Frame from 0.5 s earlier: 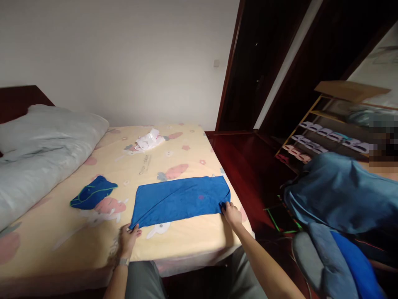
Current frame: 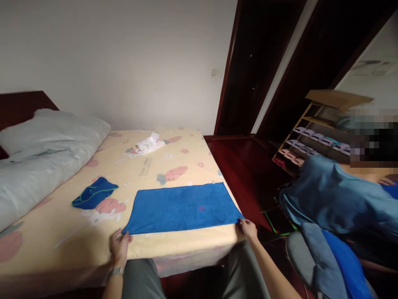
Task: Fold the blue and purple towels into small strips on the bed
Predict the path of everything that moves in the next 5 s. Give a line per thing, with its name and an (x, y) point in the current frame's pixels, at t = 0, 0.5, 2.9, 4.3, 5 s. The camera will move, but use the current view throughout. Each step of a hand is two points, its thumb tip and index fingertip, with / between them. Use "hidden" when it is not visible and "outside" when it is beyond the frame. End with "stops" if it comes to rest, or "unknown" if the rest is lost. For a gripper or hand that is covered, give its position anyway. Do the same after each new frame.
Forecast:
plain blue towel: (183, 208) (183, 211) (182, 216) (157, 222) (162, 202)
right hand: (242, 218)/(240, 224) (242, 222)/(240, 225) (225, 186)/(226, 188) (140, 197)/(138, 198) (192, 177)/(190, 175)

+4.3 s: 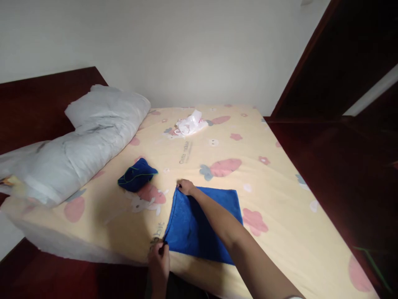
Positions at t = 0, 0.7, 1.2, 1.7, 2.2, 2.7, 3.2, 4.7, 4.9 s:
plain blue towel: (200, 226) (250, 263) outside (246, 222) (250, 218) (250, 219) (251, 231) stops
left hand: (165, 244)/(165, 246) (172, 280)/(166, 273) (217, 228)/(208, 220) (219, 175)/(218, 175) (219, 236)/(215, 239) (216, 246)/(214, 252) (212, 264)/(209, 271) (220, 271)/(231, 265) (222, 265)/(226, 261)
right hand: (180, 188)/(177, 188) (371, 234)/(340, 218) outside (271, 182)/(269, 182) (299, 251)/(295, 253) (305, 269)/(302, 276) (314, 294)/outside (305, 295)/(289, 277) (309, 290)/(295, 276)

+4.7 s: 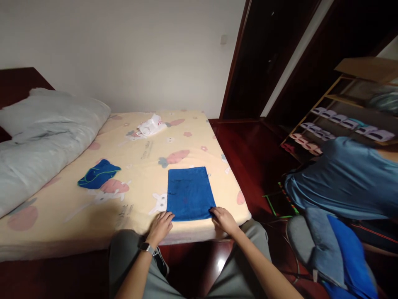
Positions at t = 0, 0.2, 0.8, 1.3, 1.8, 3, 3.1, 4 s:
left hand: (169, 222)/(177, 216) (170, 217)/(174, 215) (170, 211)/(170, 210) (169, 218)/(171, 215) (168, 217)/(168, 215) (166, 217)/(167, 213) (166, 216)/(167, 210) (175, 223)/(181, 214)
right hand: (215, 217)/(209, 212) (216, 213)/(211, 210) (214, 211)/(212, 207) (219, 214)/(215, 212) (217, 211)/(215, 212) (216, 206)/(215, 206) (217, 206)/(216, 206) (211, 218)/(208, 206)

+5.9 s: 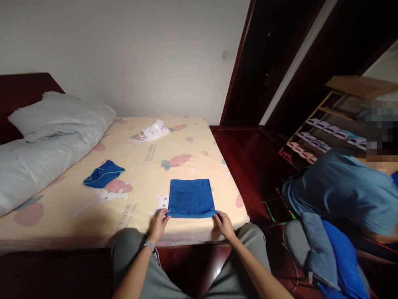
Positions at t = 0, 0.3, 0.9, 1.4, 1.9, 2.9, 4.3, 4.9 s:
left hand: (169, 216)/(169, 210) (166, 212)/(168, 207) (168, 215)/(172, 208) (187, 226)/(190, 212) (173, 218)/(180, 209) (170, 208)/(170, 203) (173, 210)/(179, 202) (170, 207)/(171, 202)
right hand: (215, 214)/(213, 213) (218, 210)/(215, 209) (217, 210)/(218, 205) (197, 224)/(195, 210) (214, 218)/(208, 207) (216, 204)/(213, 201) (214, 210)/(208, 200) (216, 204)/(213, 202)

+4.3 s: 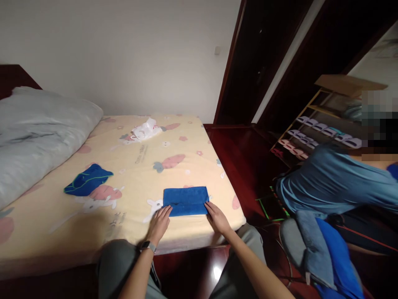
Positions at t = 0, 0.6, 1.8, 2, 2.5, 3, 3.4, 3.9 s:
plain blue towel: (185, 201) (187, 204) (185, 201) (185, 202) (186, 195) (185, 193) (185, 203) (186, 205)
left hand: (167, 217)/(174, 207) (164, 214)/(164, 208) (171, 216)/(175, 205) (166, 213)/(172, 204) (166, 196)/(166, 195) unknown
right hand: (210, 214)/(204, 203) (213, 208)/(209, 205) (205, 210)/(200, 199) (209, 209)/(202, 200) (207, 193)/(207, 192) (204, 190)/(206, 191) (206, 198)/(209, 199) (207, 200)/(209, 202)

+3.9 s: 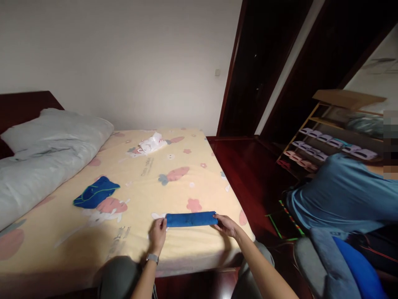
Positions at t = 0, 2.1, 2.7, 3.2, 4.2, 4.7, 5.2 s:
plain blue towel: (191, 219) hidden (212, 176) stops
blue towel with green trim: (96, 193) (96, 193) (100, 189) (144, 204) (209, 251) (213, 287) outside

